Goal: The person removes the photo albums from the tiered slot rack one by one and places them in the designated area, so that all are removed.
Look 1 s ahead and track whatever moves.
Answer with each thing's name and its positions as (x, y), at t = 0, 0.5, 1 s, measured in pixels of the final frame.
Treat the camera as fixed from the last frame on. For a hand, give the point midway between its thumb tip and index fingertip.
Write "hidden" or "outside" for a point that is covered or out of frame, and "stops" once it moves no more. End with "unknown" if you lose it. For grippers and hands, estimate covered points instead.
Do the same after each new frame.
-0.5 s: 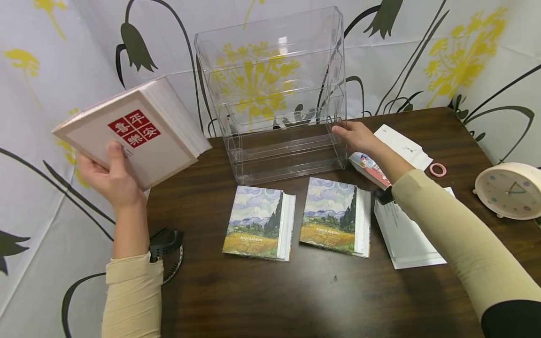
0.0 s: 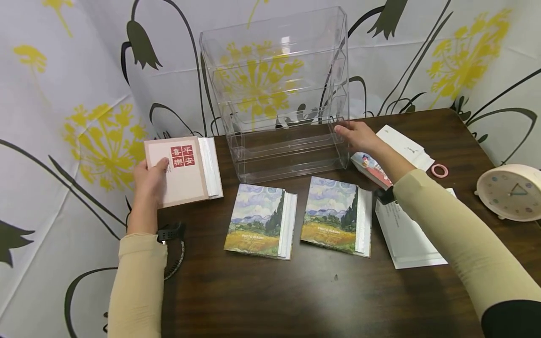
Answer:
pale pink photo album with red Chinese characters: (183, 171) (194, 174) (195, 179)
left hand: (156, 157) (171, 165) (169, 169)

